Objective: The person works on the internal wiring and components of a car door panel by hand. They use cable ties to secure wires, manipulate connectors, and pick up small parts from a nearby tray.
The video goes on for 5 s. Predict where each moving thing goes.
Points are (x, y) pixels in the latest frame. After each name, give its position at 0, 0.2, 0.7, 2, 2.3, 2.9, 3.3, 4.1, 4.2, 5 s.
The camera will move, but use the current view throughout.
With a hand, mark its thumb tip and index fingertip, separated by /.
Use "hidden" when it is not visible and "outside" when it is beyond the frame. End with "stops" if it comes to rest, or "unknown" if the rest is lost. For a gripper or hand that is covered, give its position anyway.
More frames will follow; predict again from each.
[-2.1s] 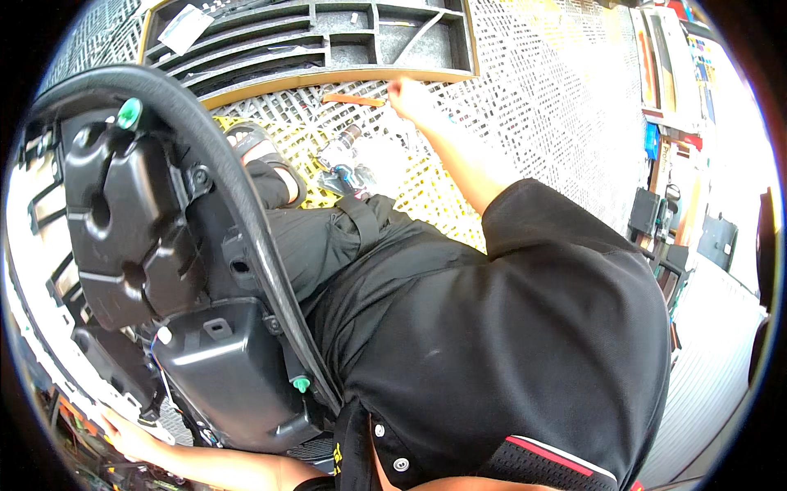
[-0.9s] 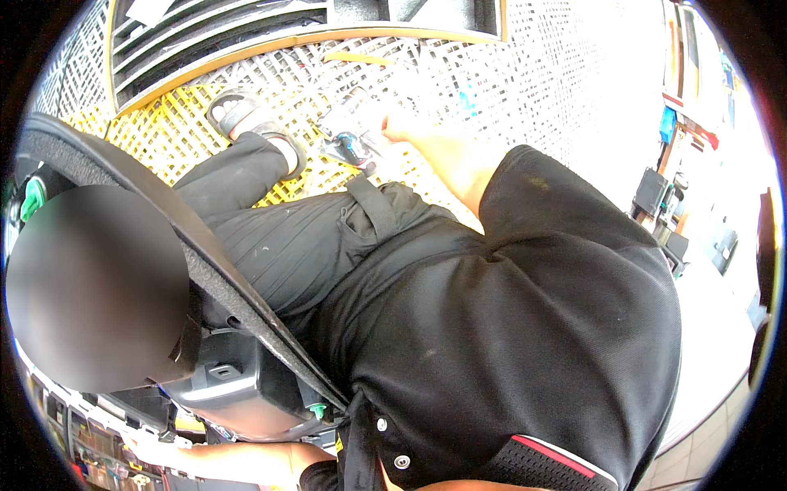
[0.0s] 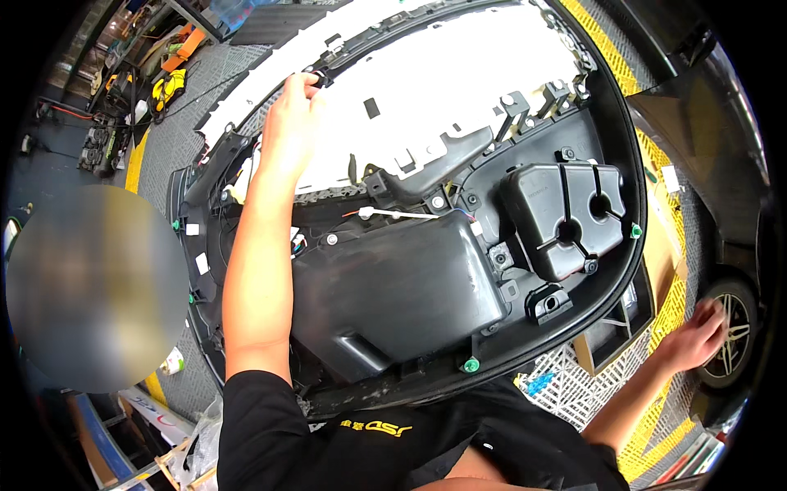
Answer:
black and white car door panel: (393, 215) (375, 214) (369, 205) stops
black cable tie: hidden (587, 53) (406, 1) (390, 21) (393, 18) (390, 23) (384, 36) (364, 32) (362, 30) (322, 60)
left hand: (318, 95)/(309, 80) (313, 96)/(302, 79) (314, 96)/(313, 81) (312, 95)/(308, 81) (308, 97)/(308, 82) (308, 97)/(315, 83) (311, 94)/(317, 80) (296, 85)/(297, 81) (297, 80)/(298, 77) (316, 71)/(319, 66)
right hand: (718, 316)/(718, 303) (603, 61)/(599, 48) (382, 15)/(385, 15) (375, 41)/(371, 37) (369, 38)/(376, 39) (366, 41)/(370, 38) (367, 58)/(374, 55) (350, 42)/(357, 41) (353, 32)/(358, 32) (326, 59)/(325, 46)

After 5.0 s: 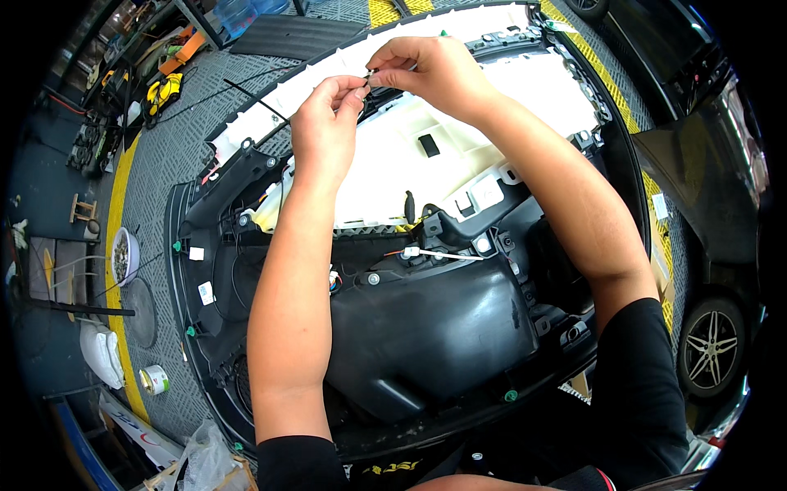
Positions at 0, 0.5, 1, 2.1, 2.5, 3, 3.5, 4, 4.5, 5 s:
black cable tie: (368, 80) (359, 82) (365, 79) (363, 63) (364, 62) (391, 66) (328, 89) (326, 91) (302, 101) (302, 101)
left hand: (358, 91)/(360, 85) (357, 85)/(350, 81) (361, 87)/(351, 80) (360, 105)/(352, 99) (362, 107)/(352, 103) (360, 107)/(351, 97) (345, 95)/(339, 107) (337, 93)/(340, 104) outside unknown
right hand: (376, 81)/(374, 66) (373, 89)/(370, 77) (367, 80)/(369, 65) (368, 76)/(363, 73) (362, 81)/(369, 80) (370, 82)/(372, 79) (384, 98)/(366, 91) (385, 109)/(382, 105) (408, 71)/(393, 60) (405, 74)/(390, 63)

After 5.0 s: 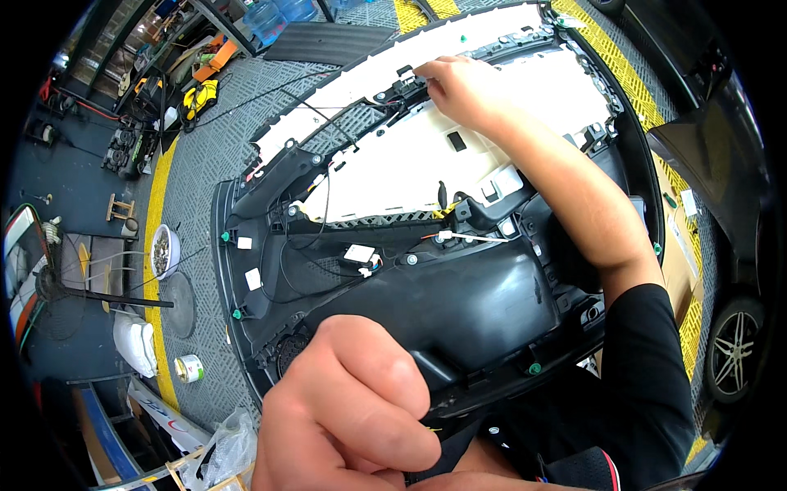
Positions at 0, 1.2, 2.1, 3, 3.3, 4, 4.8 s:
black and white car door panel: (449, 227) (460, 231) (450, 240) (465, 256) (468, 253) (465, 254) (449, 253)
left hand: outside (534, 260)/(535, 264) (511, 295)/(518, 285) (438, 116)/(452, 104) (444, 108)/(448, 97) (446, 117)/(463, 98) (126, 97)/(127, 68)
right hand: (435, 80)/(421, 71) (359, 73)/(373, 43) outside outside outside outside outside

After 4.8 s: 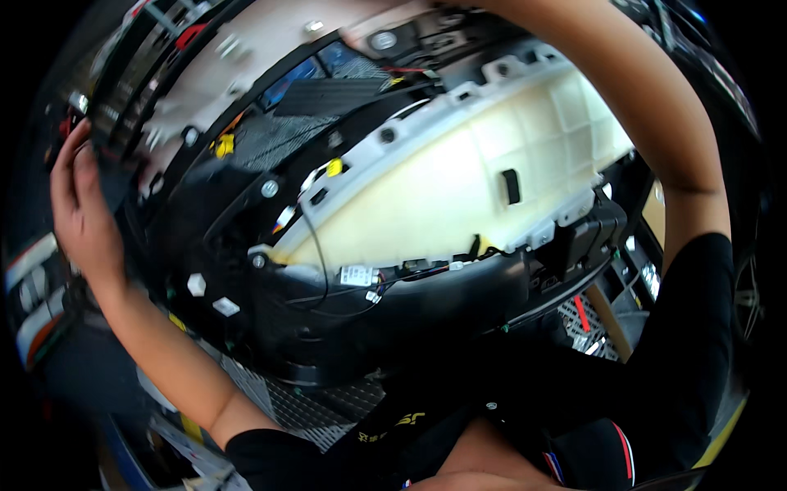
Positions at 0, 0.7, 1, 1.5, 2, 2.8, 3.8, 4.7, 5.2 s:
black and white car door panel: (437, 264) (419, 276) (411, 279) (446, 278) (488, 275) (477, 272) stops
thin black looped wire: (323, 282) (323, 282) (323, 282) (323, 282) (336, 267) (286, 210) (285, 223) (292, 220) (290, 244)
left hand: (83, 154)/(85, 127) (138, 219)/(136, 212) (152, 222)/(149, 217) (179, 195)/(170, 190) (195, 175)/(186, 170) (236, 219)/(235, 192) (166, 116)/(138, 107) (250, 78)/(274, 75) (211, 180)/(210, 158)
right hand: outside outside outside outside/(327, 474) (342, 216)/(336, 203) (309, 178)/(311, 166) (302, 215)/(305, 188) (301, 219)/(306, 192) (307, 221)/(291, 182)

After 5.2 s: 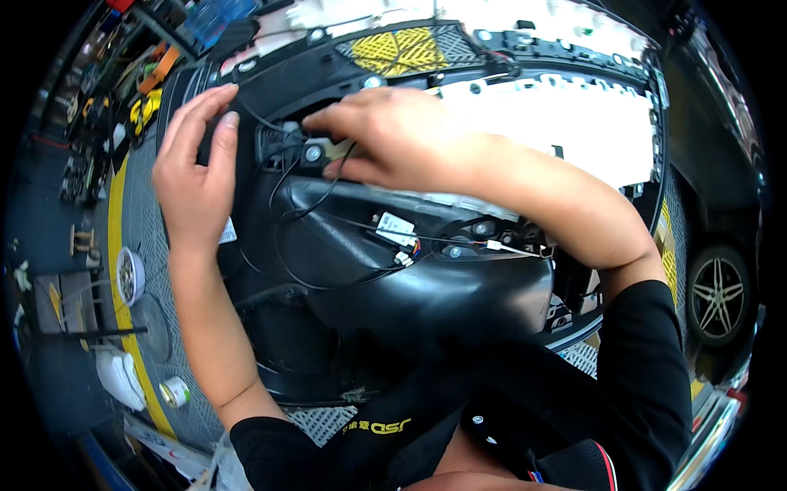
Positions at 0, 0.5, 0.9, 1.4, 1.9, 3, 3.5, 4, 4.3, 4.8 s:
thin black looped wire: (289, 203) (288, 189) (230, 161) (267, 172) (276, 238) (271, 266) (302, 246) (298, 302) (332, 313) (340, 304)
left hand: (224, 119)/(226, 95) (267, 187)/(266, 149) (226, 170)/(221, 144) (258, 190)/(258, 162) (299, 244)/(273, 193) (272, 273)/(264, 239) (288, 256)/(293, 237) (303, 228)/(311, 212) (357, 227)/(356, 212) (360, 203)/(356, 204)
right hand: (333, 173)/(317, 130) (341, 145)/(335, 118) (338, 135)/(333, 127) (339, 138)/(329, 129) (341, 139)/(333, 127) (384, 316)/(329, 291) (400, 314)/(363, 294) (392, 313)/(359, 277) (373, 316)/(391, 270) (359, 350)/(330, 285)

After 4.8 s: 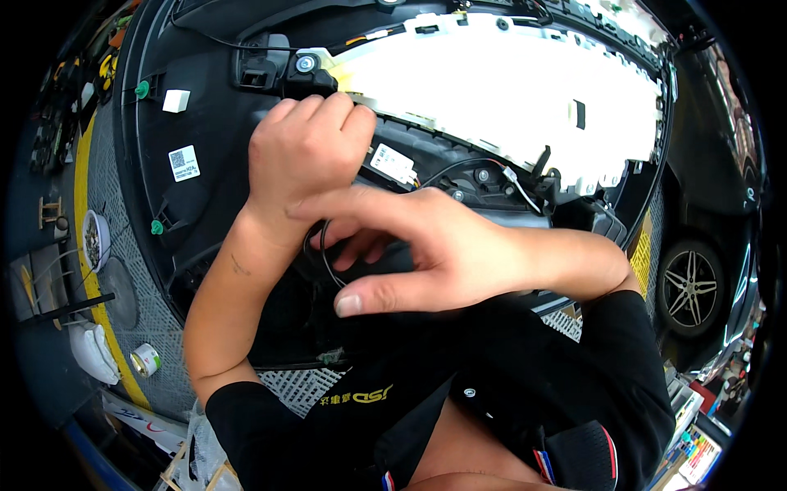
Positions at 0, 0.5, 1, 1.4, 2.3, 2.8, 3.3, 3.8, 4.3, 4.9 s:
thin black looped wire: (322, 252) (351, 241) (439, 180) (435, 193) (473, 197) (480, 193) (469, 195) (470, 194) (478, 181) (470, 174)
left hand: (351, 132)/(347, 133) (351, 119)/(344, 120) (370, 175)/(392, 131) (397, 246)/(423, 147) (430, 202)/(461, 159) (443, 210)/(464, 154) (441, 205)/(463, 173) (450, 200)/(468, 176) (465, 186)/(464, 164) (464, 181)/(455, 159)
right hand: (352, 310)/(314, 227) (392, 332)/(343, 275) (499, 202)/(500, 174) (459, 238)/(479, 183) (495, 238)/(503, 207) (521, 221)/(531, 205) (479, 220)/(504, 179) (478, 218)/(486, 188) (490, 213)/(507, 171) (489, 211)/(495, 191)

